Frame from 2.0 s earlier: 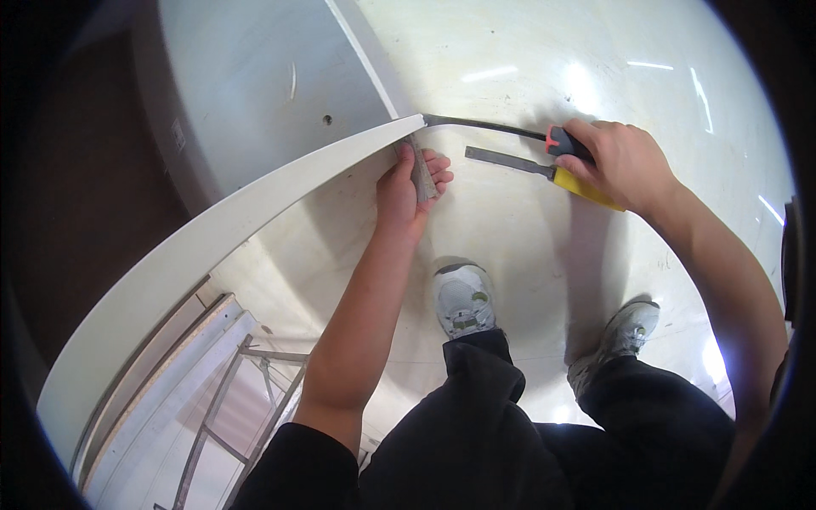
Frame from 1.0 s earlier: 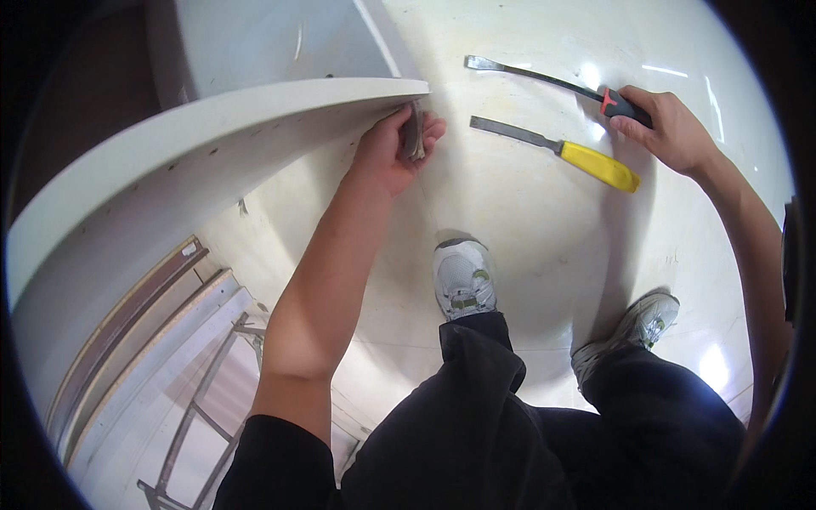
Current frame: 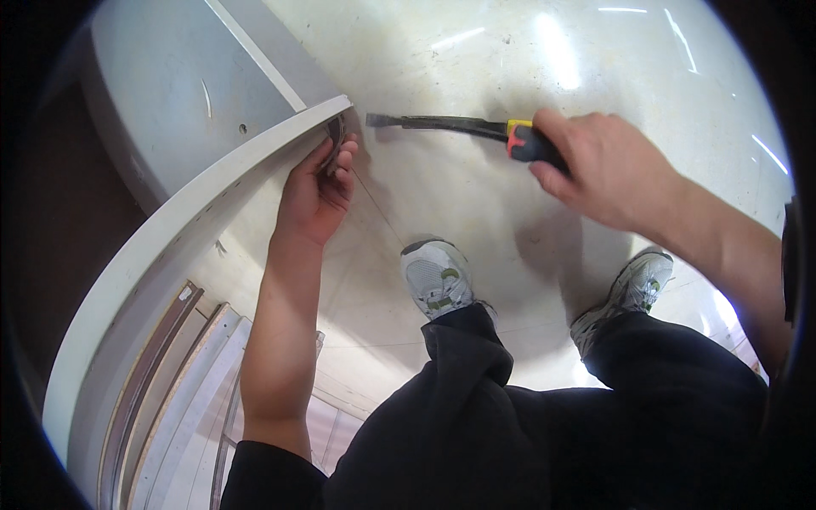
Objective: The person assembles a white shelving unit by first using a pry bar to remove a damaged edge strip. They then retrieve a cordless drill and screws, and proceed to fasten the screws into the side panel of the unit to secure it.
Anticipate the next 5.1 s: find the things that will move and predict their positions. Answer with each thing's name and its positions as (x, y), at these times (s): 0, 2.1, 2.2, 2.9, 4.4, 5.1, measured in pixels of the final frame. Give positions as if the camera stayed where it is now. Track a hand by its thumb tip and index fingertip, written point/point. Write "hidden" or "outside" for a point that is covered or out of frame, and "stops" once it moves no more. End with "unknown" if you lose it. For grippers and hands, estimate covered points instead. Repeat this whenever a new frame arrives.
pry bar with red and black handle: (497, 131) (357, 240) (361, 234) (365, 226) (548, 16) (536, 17)
bunch of gray-brown shim strips: (333, 144) (320, 145) (321, 143) (316, 145) (342, 143) (341, 126)
left hand: (321, 141)/(343, 138) (310, 141)/(320, 151) (310, 139)/(320, 149) (305, 139)/(322, 152) (321, 127)/(351, 115) (310, 143)/(330, 136)
right hand: (557, 168)/(557, 140) (357, 268)/(353, 290) (359, 267)/(355, 289) (361, 257)/(361, 276) (582, 55)/(569, 11) (340, 136)/(368, 136)

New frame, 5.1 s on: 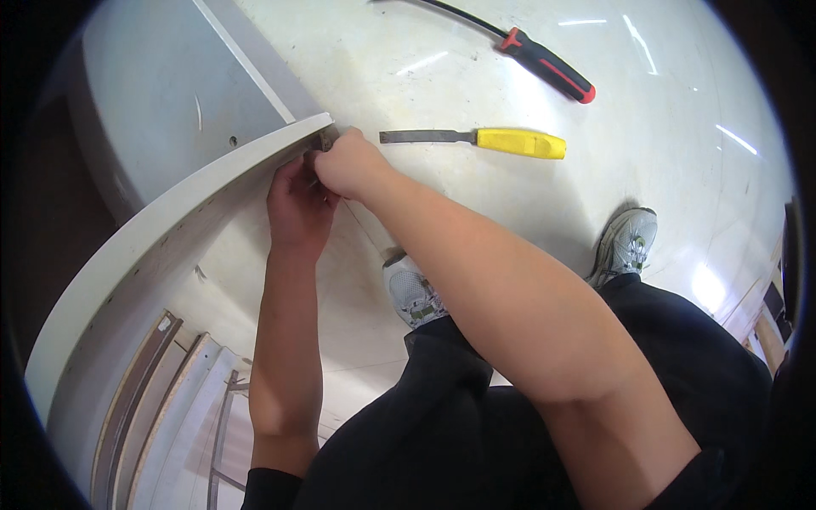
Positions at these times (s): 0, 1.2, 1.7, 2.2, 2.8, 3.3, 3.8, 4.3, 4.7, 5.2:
bunch of gray-brown shim strips: (321, 144) (307, 169) (323, 149) (324, 159) (324, 157) (320, 158) (316, 165) (324, 168) (324, 154) (323, 167)
left hand: (293, 160)/(312, 154) (285, 168)/(295, 157) (292, 181)/(303, 169) (301, 153)/(321, 149) (318, 161)/(325, 158) (307, 164)/(316, 142) (307, 165)/(315, 145) (308, 149)/(336, 129) (310, 146)/(326, 136) (310, 146)/(333, 131)
right hand: (321, 154)/(347, 155) (329, 159)/(331, 168) (325, 155)/(335, 158) (325, 148)/(327, 167) (331, 165)/(329, 170) (322, 167)/(326, 175) (326, 167)/(323, 170) (323, 159)/(319, 184) (315, 165)/(323, 177) (321, 165)/(322, 151)

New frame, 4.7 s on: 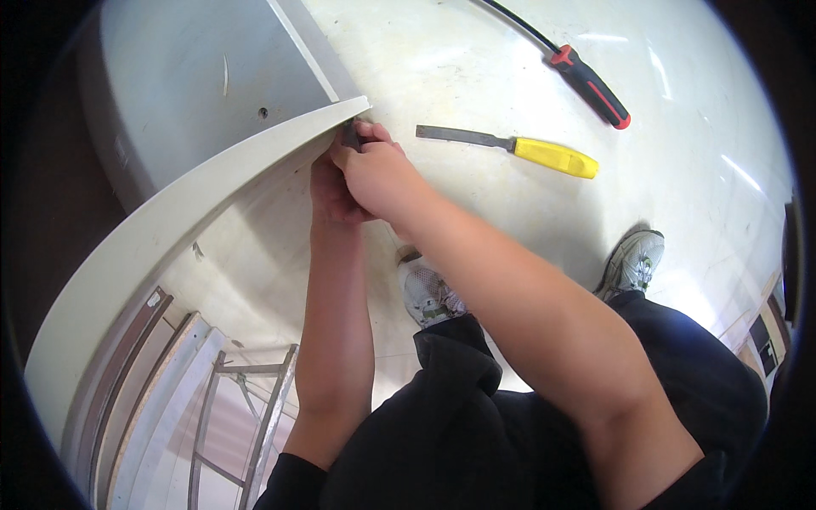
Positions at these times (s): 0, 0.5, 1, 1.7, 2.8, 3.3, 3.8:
pry bar with red and black handle: (552, 47) (552, 47) (552, 47) (551, 47) (472, 171) stops
bunch of gray-brown shim strips: (351, 139) (347, 153) (346, 155) (350, 156) (347, 160) (347, 164) (348, 166)
right hand: (340, 150)/(344, 163) (349, 151)/(347, 136) (470, 152)/(478, 122) (579, 96)/(580, 53) (496, 207)/(507, 183) (486, 211)/(497, 187) (496, 208)/(506, 187)

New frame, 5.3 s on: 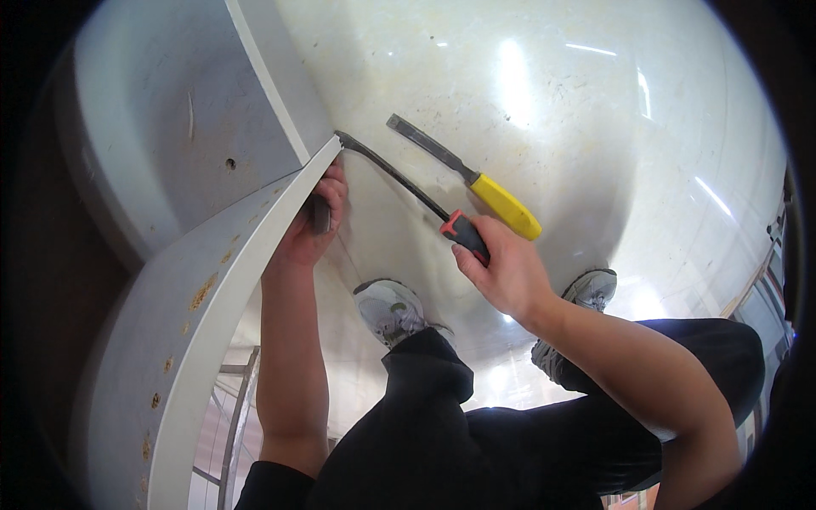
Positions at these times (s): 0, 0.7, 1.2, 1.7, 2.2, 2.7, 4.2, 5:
pry bar with red and black handle: (444, 215) (436, 210) (426, 200) (435, 222) (431, 251) (425, 251) (414, 256) (468, 163)
bunch of gray-brown shim strips: (319, 210) (323, 210) (324, 206) (321, 200) (326, 191) (339, 183) (342, 175) (342, 175)
left hand: (302, 161)/(330, 152) (304, 161)/(331, 149) (306, 160)/(326, 145) (309, 160)/(321, 148) (315, 160)/(331, 147) (331, 148)/(349, 152) (300, 165)/(314, 166) (178, 224)/(171, 228)
right hand: (463, 254)/(472, 232) (465, 251)/(475, 232) (452, 257)/(460, 234) (451, 256)/(459, 234) (451, 251)/(464, 238) (457, 243)/(474, 234) (437, 243)/(453, 235) (487, 210)/(504, 206)

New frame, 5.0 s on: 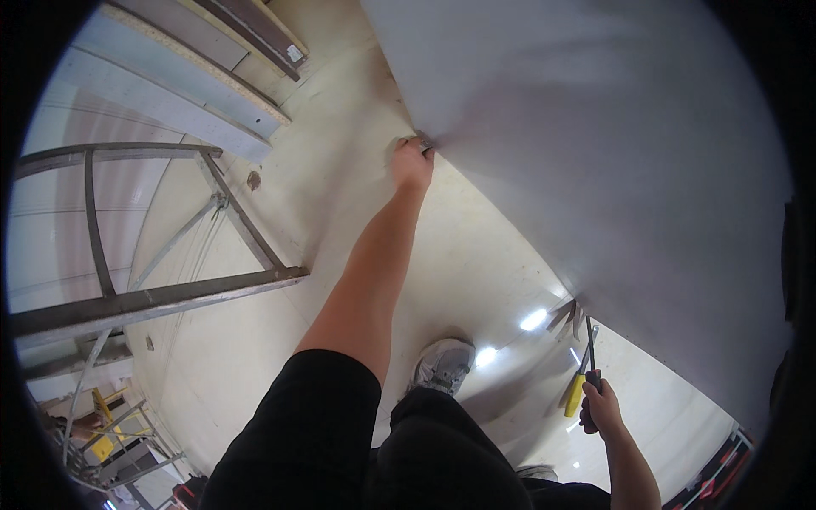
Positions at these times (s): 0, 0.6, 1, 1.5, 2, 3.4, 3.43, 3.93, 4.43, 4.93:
pry bar with red and black handle: (593, 365) (592, 365) (593, 368) (605, 372) (612, 392) (636, 429) (639, 438) hidden hidden hidden
bunch of gray-brown shim strips: (565, 315) (565, 315) (565, 315) (565, 315) (564, 299) hidden hidden hidden (709, 406) hidden
left hand: (431, 153)/(421, 142) (429, 149)/(421, 142) (424, 147)/(415, 140) (436, 179)/(417, 165) (567, 306)/(559, 307) (543, 432)/(528, 423) (546, 429)/(531, 420) unknown
right hand: (586, 386)/(587, 390) (585, 385)/(585, 390) (588, 388)/(590, 394) (603, 395)/(610, 396) (603, 409)/(606, 412) (602, 412)/(599, 406) (605, 416)/(601, 409) outside outside unknown

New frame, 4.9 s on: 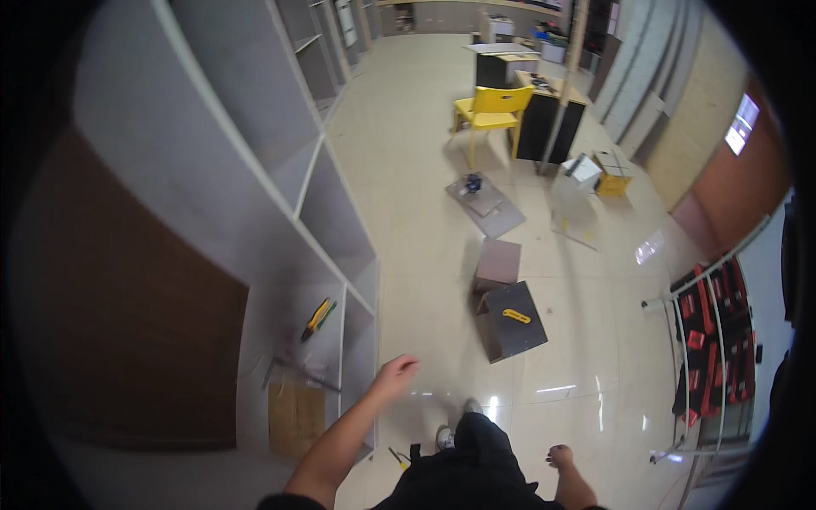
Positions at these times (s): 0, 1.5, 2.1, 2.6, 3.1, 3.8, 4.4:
teal and black cordless drill: hidden (247, 158) (247, 158) (247, 158) (252, 162) (263, 124) (278, 122)
left hand: (416, 368)/(417, 363) (377, 144)/(377, 149) (336, 179)/(337, 184) (260, 162)/(255, 165) (258, 171)/(250, 174) (264, 134)/(265, 137) (227, 167)/(227, 166)
right hand: (548, 450)/(546, 452) (470, 173)/(469, 175) (378, 71)/(377, 72) (348, 116)/(350, 118) (297, 137)/(298, 140) (267, 125)/(270, 130) (283, 122)/(284, 126)

